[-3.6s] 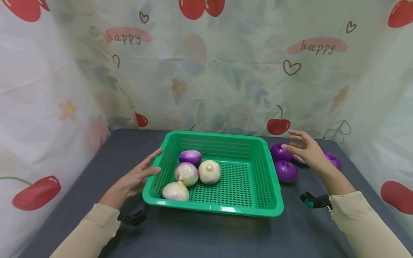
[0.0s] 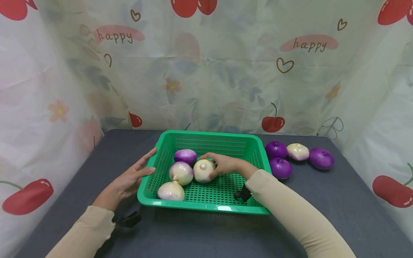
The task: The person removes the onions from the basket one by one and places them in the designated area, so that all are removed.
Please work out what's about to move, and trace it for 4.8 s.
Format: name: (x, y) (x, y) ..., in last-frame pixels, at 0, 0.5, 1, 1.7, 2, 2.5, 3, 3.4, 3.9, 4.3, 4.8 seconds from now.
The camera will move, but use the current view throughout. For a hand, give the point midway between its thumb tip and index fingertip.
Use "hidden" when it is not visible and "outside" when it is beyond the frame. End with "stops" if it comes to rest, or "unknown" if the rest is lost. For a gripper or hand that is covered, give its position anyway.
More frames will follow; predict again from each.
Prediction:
cream white onion: (205, 171) (206, 159) (240, 123) (299, 136) (305, 150) (306, 165) (303, 168) stops
right hand: (204, 168) (206, 155) (242, 123) (300, 134) (305, 147) (307, 163) stops

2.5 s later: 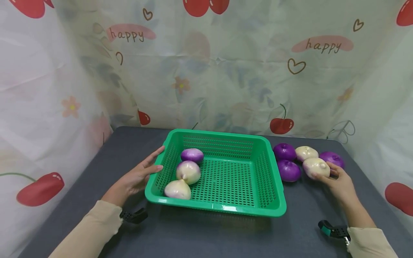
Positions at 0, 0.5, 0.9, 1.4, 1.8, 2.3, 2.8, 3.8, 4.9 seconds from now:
right hand: (316, 166) (314, 169) (313, 169) (312, 168) (312, 168) (313, 167) (306, 144) (207, 146) (192, 170)

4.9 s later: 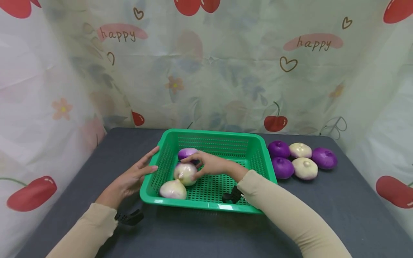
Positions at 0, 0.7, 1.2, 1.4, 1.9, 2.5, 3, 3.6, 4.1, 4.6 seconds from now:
white onion with lilac tinge: (185, 173) (192, 179) (197, 171) (202, 159) (245, 137) (302, 137) (325, 155) (332, 170) (332, 174) (331, 176)
right hand: (188, 169) (194, 177) (200, 169) (205, 158) (245, 136) (301, 136) (324, 152) (331, 166) (331, 169) (330, 172)

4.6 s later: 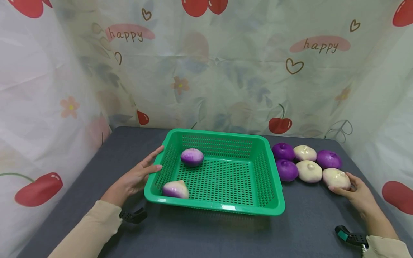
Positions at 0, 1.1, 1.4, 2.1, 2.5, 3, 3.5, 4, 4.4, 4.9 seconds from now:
right hand: (335, 175) (335, 175) (334, 175) (339, 167) (331, 134) (257, 131) (202, 163) (183, 175) (179, 178) (179, 177)

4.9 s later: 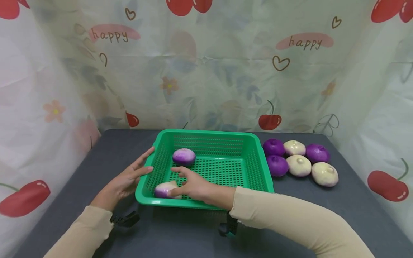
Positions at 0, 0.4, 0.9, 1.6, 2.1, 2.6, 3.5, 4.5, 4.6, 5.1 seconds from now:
white onion with purple base: (167, 191) (167, 191) (167, 190) (168, 190) (169, 186) (174, 171) (254, 132) (289, 165) (288, 170) (282, 187)
right hand: (171, 178) (167, 177) (165, 186) (167, 187) (166, 183) (171, 169) (249, 132) (284, 161) (283, 166) (276, 181)

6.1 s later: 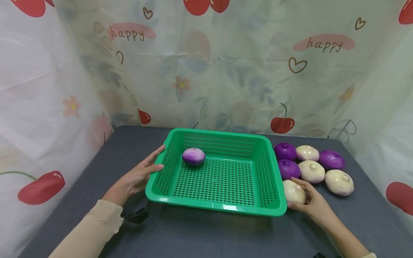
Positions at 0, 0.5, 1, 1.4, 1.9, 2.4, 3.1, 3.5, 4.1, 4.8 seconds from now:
light purple onion: (194, 156) (194, 156) (194, 156) (194, 156) (194, 156) (194, 156) (190, 157) (184, 168) (180, 187) (184, 187)
right hand: (286, 187) (286, 186) (297, 168) (275, 141) (221, 139) (199, 143) (191, 156) (188, 167) (183, 183) (185, 185)

